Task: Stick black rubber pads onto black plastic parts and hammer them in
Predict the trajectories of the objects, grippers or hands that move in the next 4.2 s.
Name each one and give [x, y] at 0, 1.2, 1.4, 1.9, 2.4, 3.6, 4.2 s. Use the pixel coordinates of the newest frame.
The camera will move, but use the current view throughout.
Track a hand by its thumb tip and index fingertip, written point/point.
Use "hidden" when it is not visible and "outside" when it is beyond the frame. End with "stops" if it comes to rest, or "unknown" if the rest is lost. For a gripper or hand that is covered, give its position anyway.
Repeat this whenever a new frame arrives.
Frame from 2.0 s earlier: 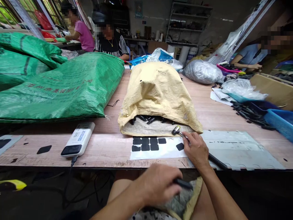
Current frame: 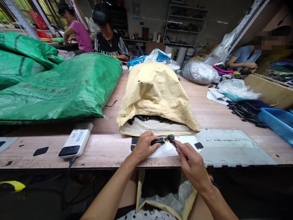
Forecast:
small hammer with black handle: [188, 156] [193, 145] [192, 144] [192, 144] [193, 144] [193, 145] [187, 153]
bunch of black plastic parts: [157, 141] [157, 143] [157, 143] [177, 173] hidden hidden hidden
left hand: [159, 144]/[161, 141] [158, 145]/[159, 142] [158, 146]/[159, 142] [175, 176]/[176, 173] unknown
right hand: [180, 149]/[174, 139] [180, 136]/[177, 132] [180, 136]/[177, 132] [179, 136]/[177, 132] [179, 136]/[177, 132] [179, 136]/[177, 132] [177, 143]/[172, 135]

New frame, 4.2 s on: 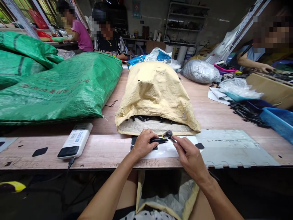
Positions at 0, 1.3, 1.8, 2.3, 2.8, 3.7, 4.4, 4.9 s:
small hammer with black handle: [188, 154] [194, 143] [193, 142] [194, 143] [197, 143] [198, 142] [198, 143] [198, 146]
bunch of black plastic parts: [157, 141] [157, 141] [175, 169] hidden hidden hidden hidden hidden
left hand: [157, 143]/[160, 139] [155, 143]/[157, 140] [172, 175]/[175, 170] [164, 196]/[165, 191] [157, 115]/[160, 112] [164, 127]/[168, 118] [157, 141]/[159, 136] [159, 146]/[159, 142]
right hand: [178, 144]/[173, 135] [180, 134]/[178, 131] [180, 134]/[178, 131] [179, 134]/[178, 131] [184, 133]/[182, 129] [186, 133]/[184, 128] [186, 133]/[184, 128] [185, 136]/[182, 130]

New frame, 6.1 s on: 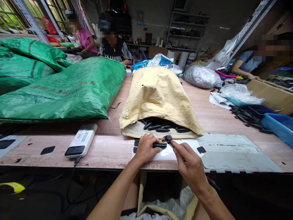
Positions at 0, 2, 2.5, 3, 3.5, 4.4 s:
small hammer with black handle: [189, 160] [194, 150] [194, 150] [194, 150] [195, 150] [191, 158]
bunch of black plastic parts: hidden hidden hidden [146, 125] [162, 144] [162, 144]
right hand: [176, 152]/[170, 141] [179, 142]/[177, 138] [180, 142]/[177, 138] [180, 142]/[177, 138] [180, 141]/[176, 136] [176, 150]/[170, 140]

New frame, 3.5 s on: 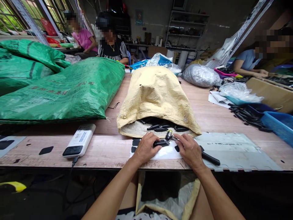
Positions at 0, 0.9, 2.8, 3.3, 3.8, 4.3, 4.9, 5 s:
small hammer with black handle: [193, 149] [188, 157] [191, 147] [191, 147] [191, 147] [195, 151] [193, 165] [191, 169]
bunch of black plastic parts: hidden hidden hidden [160, 128] [158, 143] [160, 148] stops
right hand: [178, 140]/[174, 135] [173, 149]/[167, 139] [176, 140]/[174, 136] [176, 140]/[173, 136] [176, 139]/[174, 136] [180, 142]/[176, 133] [179, 156]/[174, 143] [177, 157]/[171, 145]

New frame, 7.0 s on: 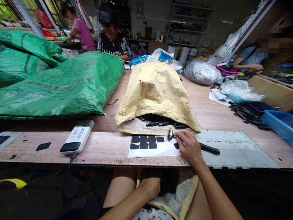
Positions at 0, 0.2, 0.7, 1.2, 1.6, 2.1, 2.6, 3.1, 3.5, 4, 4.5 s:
small hammer with black handle: [194, 144] [194, 143] [194, 143] [194, 144] [195, 145] [192, 157] [183, 156] [191, 143] stops
bunch of black plastic parts: hidden hidden hidden [163, 126] [157, 141] [157, 142] [155, 142] [157, 142] [157, 141] hidden hidden
right hand: [178, 138]/[175, 134] [179, 138]/[175, 134] [179, 138]/[175, 134] [179, 138]/[176, 134] [180, 138]/[176, 132] [176, 148]/[171, 138] [170, 147]/[163, 138] [174, 134]/[171, 130] stops

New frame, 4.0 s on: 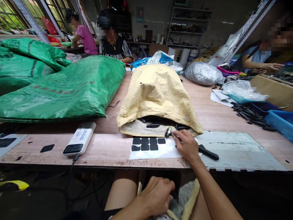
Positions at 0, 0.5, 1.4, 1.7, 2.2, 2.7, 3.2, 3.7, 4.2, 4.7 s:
small hammer with black handle: [192, 144] [192, 145] [195, 147] [189, 154] [186, 154] [191, 145] [191, 145] [191, 144] [191, 145] [193, 148]
left hand: [171, 200]/[175, 193] [172, 168]/[173, 166] [158, 145]/[158, 140] [158, 144]/[158, 140] [158, 143]/[158, 140] [158, 145]/[157, 140] [158, 144]/[157, 140] [169, 199]/[173, 192] [175, 214]/[173, 206] [181, 130]/[180, 128]
right hand: [176, 136]/[173, 132] [176, 137]/[173, 132] [178, 137]/[173, 129] [175, 143]/[170, 135] [171, 144]/[165, 135] [174, 136]/[171, 132] [175, 136]/[172, 132] [175, 137]/[172, 132] [175, 137]/[171, 133] [176, 141]/[171, 138]

